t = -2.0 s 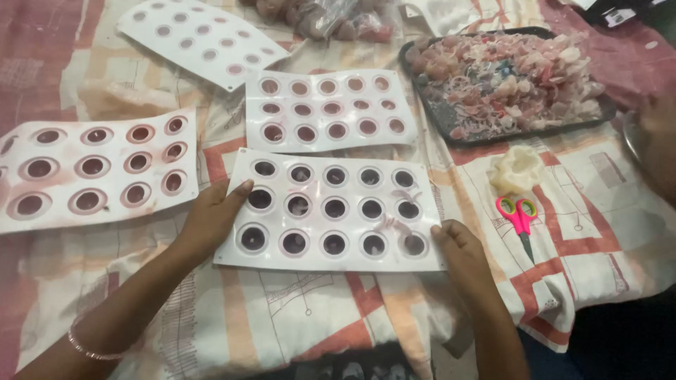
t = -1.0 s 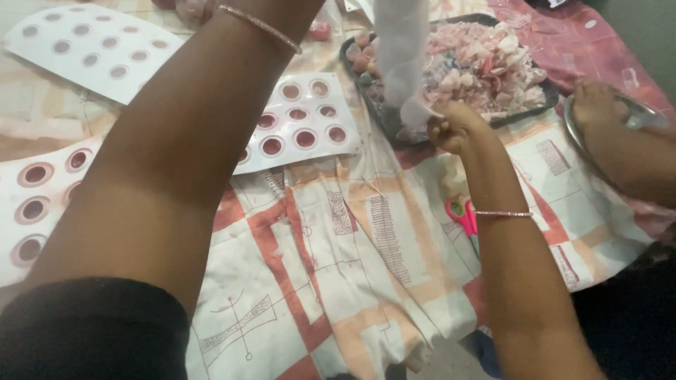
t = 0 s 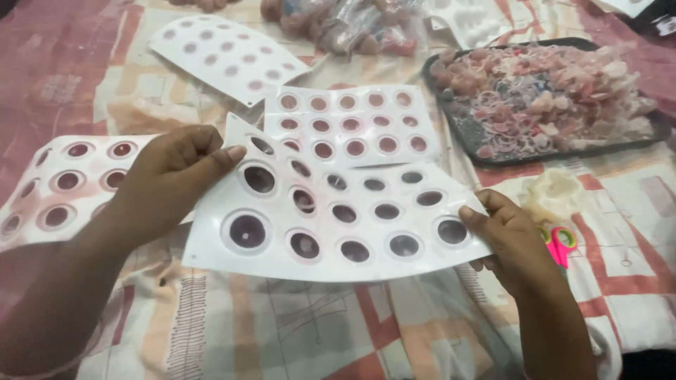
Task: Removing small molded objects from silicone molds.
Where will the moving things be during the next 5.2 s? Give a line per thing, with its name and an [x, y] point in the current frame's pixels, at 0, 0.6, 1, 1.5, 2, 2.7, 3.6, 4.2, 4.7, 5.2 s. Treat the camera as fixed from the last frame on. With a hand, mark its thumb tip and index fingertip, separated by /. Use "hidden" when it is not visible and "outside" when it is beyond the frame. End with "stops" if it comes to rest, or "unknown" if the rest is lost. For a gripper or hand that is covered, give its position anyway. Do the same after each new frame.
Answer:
white silicone mold with dark purple filling: [340, 214] [323, 238] [323, 238] [323, 238] [323, 238] [323, 238] [317, 239] [312, 233] stops
wooden toothpick: hidden [446, 212] [455, 244] [469, 290] [466, 286] [469, 283] [493, 292] [484, 318] [453, 322] [408, 338]
left hand: [237, 156]/[232, 177] [302, 258]/[284, 253] [372, 345]/[390, 321] [369, 377]/[391, 372] [370, 374]/[387, 359] [370, 355]/[382, 348] [348, 304]/[377, 271] [346, 379]/[367, 362] [345, 366]/[361, 361] outside/[332, 377]
right hand: [465, 209]/[457, 204] [450, 218]/[461, 212] [450, 231]/[458, 231] [457, 296]/[462, 295] [452, 289]/[456, 291] [454, 286]/[457, 288] [476, 294]/[479, 294] [468, 303]/[474, 307] [439, 311]/[440, 303] [402, 322]/[404, 314]

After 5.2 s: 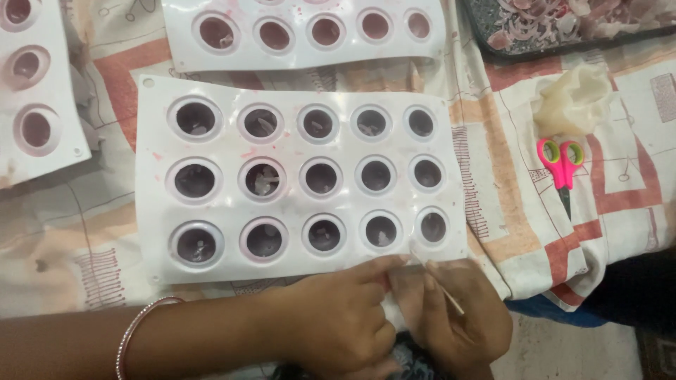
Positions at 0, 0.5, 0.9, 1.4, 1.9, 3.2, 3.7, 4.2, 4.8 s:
white silicone mold with dark purple filling: [316, 178] [316, 178] [324, 180] [328, 165] [321, 171] [323, 171] stops
wooden toothpick: [444, 290] [594, 248] [509, 221] [507, 213] [504, 224] [444, 62] [436, 77] [431, 79] [431, 79]
left hand: [392, 375]/[358, 337] [356, 350]/[343, 332] [237, 238]/[265, 223] [169, 169]/[149, 117] [181, 177]/[125, 112] [178, 94]/[162, 62] [201, 114]/[201, 86] [214, 134]/[200, 84] [208, 101]/[207, 86]
right hand: [433, 271]/[437, 264] [580, 242]/[579, 232] [497, 217]/[507, 213] [505, 214]/[511, 208] [491, 222]/[497, 213] [453, 62]/[434, 51] [445, 64]/[427, 53] stops

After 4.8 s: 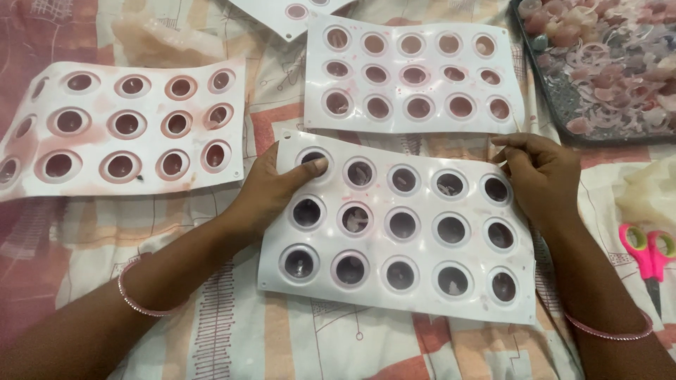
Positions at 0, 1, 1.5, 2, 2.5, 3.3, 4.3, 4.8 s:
white silicone mold with dark purple filling: [400, 226] [406, 231] [407, 231] [404, 236] [408, 240] [406, 230] [407, 236] [407, 238]
wooden toothpick: [501, 161] [505, 165] [511, 133] [508, 139] [508, 141] [508, 144] [504, 147] [519, 146]
left hand: [323, 164]/[320, 153] [321, 175]/[318, 158] [320, 178]/[317, 159] [309, 168]/[318, 160] [297, 160]/[316, 159] [303, 152]/[319, 149] stops
right hand: [513, 150]/[497, 141] [514, 154]/[497, 146] [509, 157]/[495, 148] [505, 162]/[490, 154] [507, 154]/[500, 169] [518, 137]/[528, 178] [517, 141]/[517, 178] [537, 136]/[529, 174]

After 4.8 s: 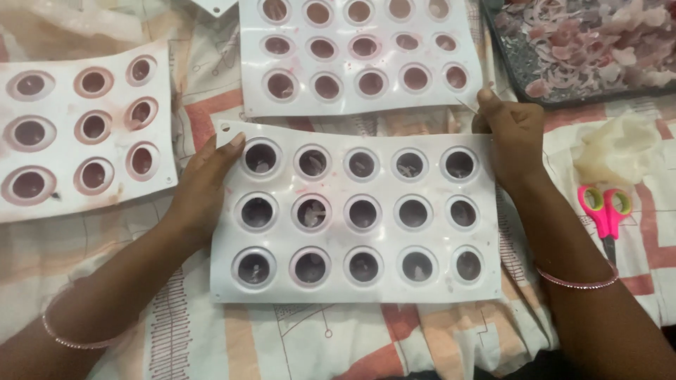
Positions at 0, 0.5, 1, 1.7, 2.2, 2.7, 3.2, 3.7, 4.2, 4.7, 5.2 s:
white silicone mold with dark purple filling: [359, 214] [368, 214] [367, 207] [376, 204] [375, 223] [381, 211] [376, 199] [380, 198] [381, 200] [391, 200] [390, 201]
wooden toothpick: [469, 107] [471, 109] [469, 107] [469, 106] hidden hidden hidden hidden hidden [455, 130] [471, 121]
purple molded ball: hidden hidden hidden hidden [461, 163] [465, 148] [462, 147] [454, 159] [458, 157] [477, 164] [480, 162]
left hand: [238, 139]/[256, 132] [244, 142]/[258, 136] [243, 137]/[258, 129] [283, 131]/[256, 87] [469, 154]/[449, 142] [468, 111]/[443, 119] [475, 114]/[483, 104] [473, 118]/[469, 123] [477, 122]/[461, 127] [477, 135]/[487, 118] [470, 138]/[491, 115]
right hand: [485, 95]/[480, 135] [516, 93]/[488, 147] [515, 89]/[485, 138] [505, 96]/[481, 132] [520, 90]/[490, 127] [459, 179]/[449, 148] [450, 182]/[442, 162] [459, 184]/[451, 158] [451, 195]/[453, 151] [461, 195]/[449, 176] [468, 189]/[458, 156]

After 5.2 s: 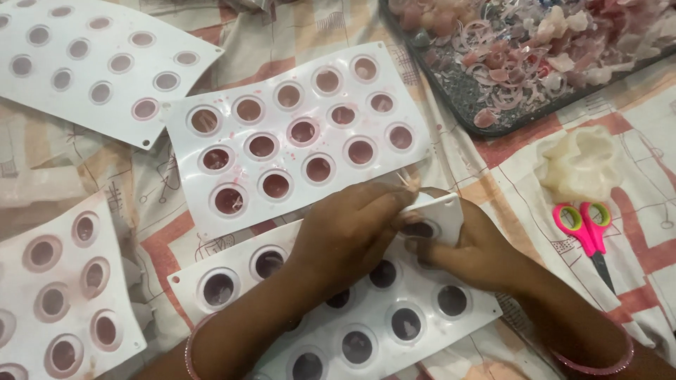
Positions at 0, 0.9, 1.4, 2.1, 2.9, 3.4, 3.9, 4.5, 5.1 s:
white silicone mold with dark purple filling: [338, 297] [334, 299] [332, 303] [325, 303] [340, 312] [323, 336] [321, 349] stops
wooden toothpick: [405, 179] [405, 188] [406, 193] hidden hidden hidden hidden hidden hidden
purple molded ball: [417, 229] [406, 234] [402, 239] [384, 265] [394, 251] [402, 241] [366, 202] [401, 251] [401, 261]
left hand: [396, 221]/[409, 197] [400, 217]/[401, 202] [399, 214]/[392, 206] [399, 222]/[396, 218] [421, 264]/[437, 217] [419, 253]/[415, 189] [339, 154]/[369, 194] [428, 259]/[425, 213] [428, 271]/[402, 230]
right hand: [417, 249]/[402, 214] [421, 248]/[404, 212] [422, 246]/[404, 209] [421, 271]/[402, 241] [422, 238]/[411, 219] [414, 232]/[403, 214] [435, 183]/[453, 141] [395, 247]/[410, 204] [392, 254]/[414, 214]

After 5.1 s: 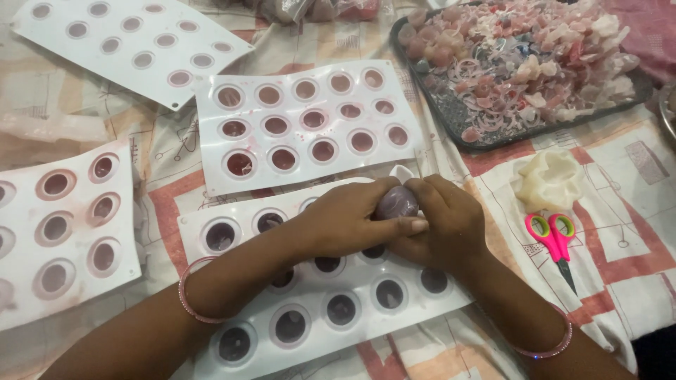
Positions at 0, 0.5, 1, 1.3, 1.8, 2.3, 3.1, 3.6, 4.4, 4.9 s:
white silicone mold with dark purple filling: [328, 267] [328, 267] [328, 267] [327, 262] [322, 261] [322, 262] [311, 265] [316, 262] [319, 263] [315, 250]
purple molded ball: [397, 205] [395, 203] [420, 181] [497, 97] stops
left hand: [417, 226]/[395, 207] [419, 220]/[399, 193] [411, 201]/[397, 182] [418, 218]/[399, 210] [341, 181]/[366, 155] [358, 181]/[359, 153] [374, 206]/[375, 190] [375, 201]/[374, 187] [368, 191]/[368, 177] [365, 186]/[363, 130]
right hand: [386, 224]/[408, 183] [388, 224]/[399, 177] [404, 199]/[418, 165] [521, 120]/[539, 94] [438, 152]/[427, 152] [444, 150]/[427, 133] [405, 186]/[397, 176] [407, 181]/[405, 169] [406, 185]/[402, 171] [406, 209]/[402, 191]

